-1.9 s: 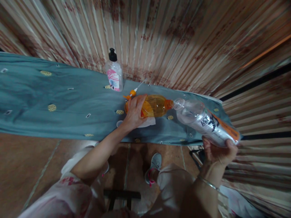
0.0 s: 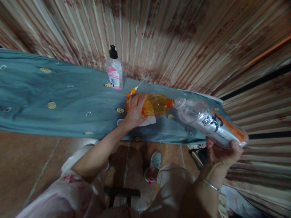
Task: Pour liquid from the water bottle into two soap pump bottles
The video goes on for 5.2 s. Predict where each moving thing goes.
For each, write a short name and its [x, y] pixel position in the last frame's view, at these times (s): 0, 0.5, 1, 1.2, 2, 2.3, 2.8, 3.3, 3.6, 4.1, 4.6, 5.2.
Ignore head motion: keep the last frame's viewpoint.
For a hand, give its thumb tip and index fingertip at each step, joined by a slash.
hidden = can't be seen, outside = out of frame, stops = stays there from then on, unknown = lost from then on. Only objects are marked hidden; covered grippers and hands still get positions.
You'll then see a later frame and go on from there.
right hand: [230, 142]/[234, 129] [231, 142]/[232, 130] [231, 142]/[233, 130] [231, 143]/[233, 130] [231, 142]/[229, 133] [230, 143]/[229, 134] [230, 142]/[229, 135] [230, 143]/[229, 134] [230, 143]/[230, 133] [230, 142]/[231, 129] stops

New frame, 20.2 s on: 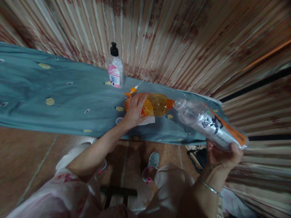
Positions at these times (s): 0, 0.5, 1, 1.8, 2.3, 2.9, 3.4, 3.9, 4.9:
right hand: [230, 145]/[228, 137] [230, 145]/[228, 137] [231, 145]/[228, 137] [230, 145]/[231, 132] [231, 145]/[229, 138] [231, 145]/[229, 135] [231, 145]/[231, 133] [231, 145]/[232, 133] [231, 145]/[233, 131]

